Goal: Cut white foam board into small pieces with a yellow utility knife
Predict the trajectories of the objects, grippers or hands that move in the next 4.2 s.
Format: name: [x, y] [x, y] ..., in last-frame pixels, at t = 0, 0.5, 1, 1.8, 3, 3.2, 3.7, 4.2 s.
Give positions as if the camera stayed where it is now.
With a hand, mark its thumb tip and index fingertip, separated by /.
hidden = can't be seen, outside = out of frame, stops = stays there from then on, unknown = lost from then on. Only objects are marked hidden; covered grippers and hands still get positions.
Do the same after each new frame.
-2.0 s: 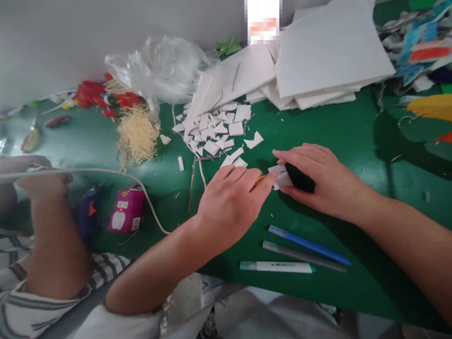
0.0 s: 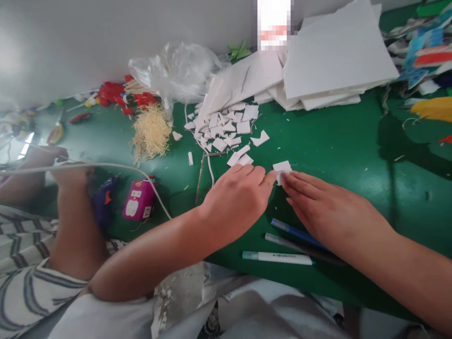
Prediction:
yellow utility knife: [274, 181] [258, 183] [260, 202] [260, 202] [261, 198] [259, 188] [275, 174] [284, 173]
small white foam piece: [282, 171] [283, 173] [284, 171] [302, 173] [299, 171] [298, 172] [295, 172] [292, 175]
left hand: [262, 183]/[271, 175] [241, 191]/[256, 184] [269, 173]/[268, 164] [293, 172]/[289, 174] [242, 202]/[242, 203] [241, 197]/[242, 197] [260, 186]/[269, 169] [260, 188]/[279, 169]
right hand: [292, 197]/[278, 184] [288, 192]/[277, 186] [288, 178]/[291, 171] [296, 172]/[296, 162] [304, 176]/[294, 161] [304, 175]/[294, 159] [302, 175]/[294, 165] [296, 177]/[296, 171]

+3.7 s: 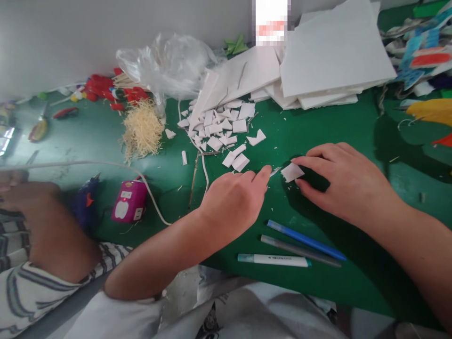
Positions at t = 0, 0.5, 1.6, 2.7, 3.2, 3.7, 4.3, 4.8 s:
yellow utility knife: [271, 174] [281, 174] [288, 176] [276, 181] [281, 174] [276, 178] [252, 216] [252, 216]
left hand: [256, 187]/[265, 169] [256, 189]/[275, 169] [251, 191]/[279, 170] [254, 193]/[280, 172] [250, 195]/[278, 175] [243, 200]/[267, 179] [279, 178]/[278, 176] [284, 180]/[280, 183]
right hand: [299, 176]/[290, 166] [292, 177]/[292, 171] [291, 177]/[291, 173] [291, 176]/[293, 176] [292, 177]/[293, 177] [297, 173]/[294, 172] [300, 177]/[287, 165] [286, 182]/[288, 175]

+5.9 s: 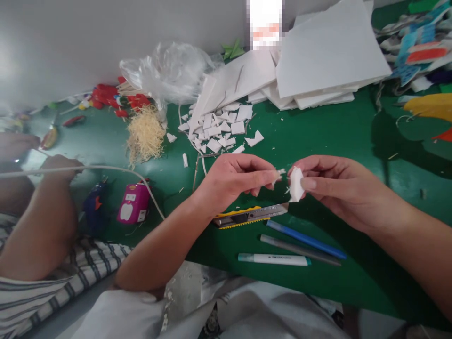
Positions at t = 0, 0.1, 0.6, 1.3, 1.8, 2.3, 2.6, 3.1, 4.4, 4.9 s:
yellow utility knife: [249, 216] [249, 216] [249, 216] [251, 192] [264, 180] [282, 173] [283, 174] hidden [269, 184] [266, 189]
small white foam piece: [296, 185] [304, 173] [294, 168] [289, 169] [287, 167] [287, 168] [287, 168] [286, 167] [288, 168] [289, 171]
left hand: [280, 175]/[276, 180] [257, 152]/[256, 158] [248, 199]/[240, 189] [234, 201]/[241, 201] [252, 190]/[263, 171] [261, 192]/[278, 172] [259, 192]/[280, 173] [259, 194]/[282, 174] [235, 200]/[266, 182] [256, 196]/[264, 191]
right hand: [298, 178]/[294, 176] [300, 170]/[298, 166] [299, 166]/[294, 158] [293, 174]/[298, 168] [289, 174]/[289, 158] [293, 171]/[283, 162] [294, 171]/[283, 162] [294, 169]/[282, 161] [294, 173]/[283, 154] [296, 169]/[282, 164]

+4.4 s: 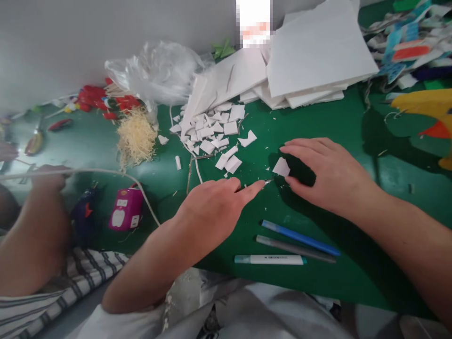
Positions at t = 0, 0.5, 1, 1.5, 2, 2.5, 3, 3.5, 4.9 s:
yellow utility knife: [263, 185] [260, 189] hidden hidden hidden hidden [236, 198] [250, 188] [256, 183]
small white foam piece: [281, 168] [283, 171] [280, 177] [282, 178] [283, 181] [307, 154] [295, 168] [297, 166] [280, 180]
left hand: [229, 201]/[260, 183] [250, 197]/[258, 191] [273, 184]/[272, 189] [277, 186]/[275, 190] [280, 190]/[277, 190] [269, 179]/[267, 182] [214, 146]/[210, 154] [232, 199]/[233, 194] [237, 195]/[252, 178]
right hand: [288, 172]/[276, 154] [289, 168]/[276, 164] [282, 177]/[276, 174] [279, 181]/[276, 165] [279, 186]/[277, 174] [295, 162]/[302, 153] [291, 165]/[284, 165] [306, 168]/[301, 161] [284, 181]/[282, 170]

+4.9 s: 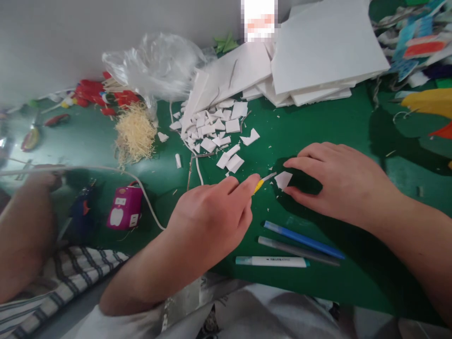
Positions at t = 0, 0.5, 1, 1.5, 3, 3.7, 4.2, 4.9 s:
yellow utility knife: [260, 184] [265, 184] [267, 181] [269, 182] [276, 176] [275, 178] [282, 175] [275, 177]
small white foam piece: [283, 180] [282, 180] [279, 180] [280, 179] [282, 180] [299, 161] [301, 162] [298, 167]
left hand: [240, 196]/[255, 178] [244, 197]/[261, 179] [246, 196]/[264, 179] [248, 196]/[266, 179] [246, 201]/[264, 179] [261, 191]/[274, 167] [256, 190]/[276, 172] [255, 182]/[273, 173]
right hand: [288, 181]/[286, 170] [288, 179]/[281, 175] [284, 180]/[282, 178] [284, 179]/[283, 178] [285, 181]/[279, 175] [294, 161]/[291, 159] [298, 160]/[293, 161] [296, 164]/[290, 166]

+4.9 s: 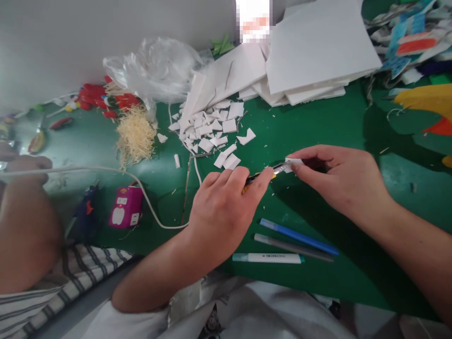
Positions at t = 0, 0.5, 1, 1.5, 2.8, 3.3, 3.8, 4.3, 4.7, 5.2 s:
yellow utility knife: [268, 175] [271, 171] [267, 183] [279, 163] [266, 193] [266, 193] [267, 186] [270, 169] [267, 173] [255, 172]
small white foam piece: [292, 165] [294, 157] [300, 155] [299, 153] [283, 176] hidden hidden hidden hidden hidden
large white foam board sheet: [321, 47] [321, 47] [321, 47] [321, 47] [321, 47] [321, 47] [321, 47] [321, 47] [320, 42] outside
left hand: [249, 181]/[267, 172] [256, 187]/[268, 162] [268, 192]/[278, 160] [265, 189]/[278, 161] [275, 177]/[270, 180] [194, 131]/[194, 134] [280, 218]/[253, 197] [255, 201]/[262, 163] [253, 197]/[259, 162] [242, 191]/[249, 156]
right hand: [290, 162]/[285, 164] [287, 159]/[285, 154] [292, 154]/[290, 149] [294, 153]/[290, 147] [281, 178]/[269, 172] [292, 165]/[281, 151] [306, 150]/[304, 134] [356, 95]/[363, 74] [368, 70]/[380, 55] [425, 31]/outside

